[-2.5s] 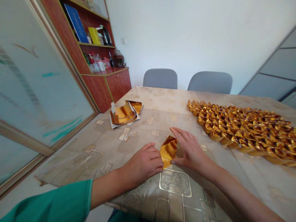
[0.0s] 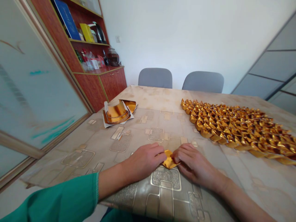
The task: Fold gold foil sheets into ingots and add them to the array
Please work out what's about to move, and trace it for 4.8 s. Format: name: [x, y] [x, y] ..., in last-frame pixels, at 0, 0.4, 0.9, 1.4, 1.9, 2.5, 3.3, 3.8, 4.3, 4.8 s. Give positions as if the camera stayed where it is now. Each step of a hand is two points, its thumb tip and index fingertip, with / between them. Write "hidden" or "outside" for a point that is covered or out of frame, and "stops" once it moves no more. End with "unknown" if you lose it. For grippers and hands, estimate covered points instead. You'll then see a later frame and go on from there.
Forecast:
folded gold foil sheet: [169, 160] [166, 157] [167, 154] [166, 155] [165, 155] [166, 155] [163, 155] [164, 155] [167, 155] [170, 150]
left hand: [164, 161]/[161, 163] [159, 169]/[165, 166] [158, 165]/[160, 165] [158, 168]/[165, 164] [159, 169]/[164, 163] [158, 170]/[164, 165] [158, 171]/[164, 165] [162, 155]/[158, 153] [163, 154]/[165, 154] [170, 152]/[167, 154]
right hand: [178, 163]/[177, 167] [174, 162]/[172, 163] [172, 152]/[171, 155] [171, 152]/[172, 153] [170, 152]/[173, 153] [169, 151]/[172, 152] [167, 153]/[170, 152] [168, 152]/[170, 152] [169, 153]/[168, 153] [168, 149]/[173, 154]

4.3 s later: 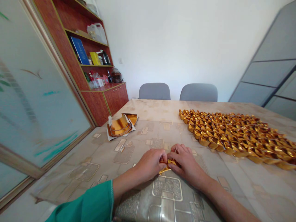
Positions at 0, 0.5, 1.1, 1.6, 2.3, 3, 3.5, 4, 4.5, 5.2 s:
folded gold foil sheet: [168, 165] [169, 159] [169, 148] [172, 150] [171, 149] [165, 146] [164, 149] [167, 153] [167, 152] [167, 148]
left hand: [164, 164]/[166, 164] [170, 162]/[168, 164] [167, 148]/[163, 152] [170, 151]/[166, 155] [172, 151]/[168, 153] [165, 142]/[163, 147] [164, 143]/[162, 143] [169, 149]/[165, 147] [168, 148]/[165, 147] [171, 151]/[168, 149]
right hand: [170, 162]/[168, 162] [168, 158]/[173, 163] [178, 146]/[177, 154] [176, 148]/[182, 155] [174, 149]/[174, 152] [169, 153]/[172, 161] [173, 151]/[170, 144] [173, 159]/[170, 161] [173, 160]/[168, 158] [172, 153]/[176, 159]

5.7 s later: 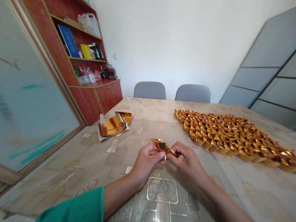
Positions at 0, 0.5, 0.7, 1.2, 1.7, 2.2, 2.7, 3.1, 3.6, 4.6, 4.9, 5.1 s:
folded gold foil sheet: [164, 149] [163, 150] [164, 150] [164, 152] [163, 148] [163, 148] [163, 149] [163, 148] [163, 148] [166, 150] [166, 151] [166, 156]
left hand: [169, 153]/[165, 151] [169, 153]/[167, 152] [169, 153]/[168, 152] [169, 154]/[168, 153] [164, 149]/[163, 148] [164, 149]/[163, 149] [165, 150]/[163, 149] [163, 148]/[162, 147] [165, 149]/[162, 146] [159, 149]/[165, 148] [164, 153]/[166, 157] [168, 155]/[168, 157]
right hand: [168, 154]/[172, 160] [167, 155]/[170, 164] [168, 155]/[170, 164] [168, 152]/[172, 161] [168, 153]/[171, 154] [169, 152]/[172, 155] [168, 152]/[172, 157] [170, 150]/[173, 158] [166, 153]/[171, 159] [170, 147]/[170, 160] [169, 151]/[169, 151] [171, 149]/[170, 154]

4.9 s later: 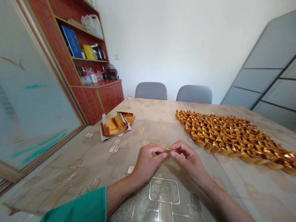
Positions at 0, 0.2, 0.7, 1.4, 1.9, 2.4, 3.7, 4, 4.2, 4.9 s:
left hand: [166, 153]/[168, 157] [170, 156]/[170, 157] [165, 151]/[163, 149] [165, 149]/[164, 150] [168, 152]/[167, 154] [168, 150]/[170, 151] [170, 155]/[173, 156] [171, 154]/[173, 157] [169, 151]/[171, 153] [168, 152]/[169, 153]
right hand: [172, 151]/[171, 152] [173, 149]/[172, 154] [168, 161]/[162, 155] [169, 162]/[165, 163] [169, 155]/[169, 159] [171, 152]/[172, 158] [170, 152]/[173, 159] [171, 152]/[173, 158] [170, 153]/[170, 155] [169, 156]/[170, 159]

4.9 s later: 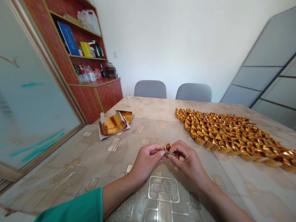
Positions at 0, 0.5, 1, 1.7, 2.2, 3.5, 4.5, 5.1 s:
left hand: [167, 151]/[168, 151] [168, 152]/[170, 152] [168, 151]/[166, 151] [168, 150]/[166, 149] [171, 154]/[170, 153] [166, 150]/[164, 152] [161, 148]/[162, 149] [163, 149]/[163, 149]
right hand: [169, 154]/[169, 158] [170, 153]/[168, 156] [168, 153]/[172, 147] [169, 151]/[169, 148] [169, 151]/[170, 156] [169, 151]/[169, 153] [170, 153]/[171, 154] [171, 148]/[169, 152]

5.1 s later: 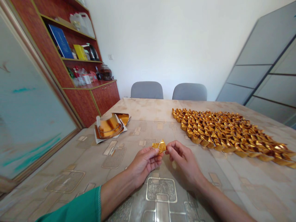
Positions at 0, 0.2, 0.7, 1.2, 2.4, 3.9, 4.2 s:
folded gold foil sheet: [160, 147] [161, 148] [161, 150] [162, 153] [163, 149] stops
left hand: [160, 150]/[160, 150] [164, 151]/[160, 152] [165, 152]/[162, 152] [164, 155]/[161, 157] [165, 155]/[162, 150] [163, 149]/[160, 150] [164, 150]/[160, 151]
right hand: [167, 148]/[166, 153] [165, 150]/[168, 158] [165, 153]/[169, 159] [165, 156]/[169, 160] [164, 156]/[168, 154] [164, 154]/[169, 156] [167, 153]/[164, 154]

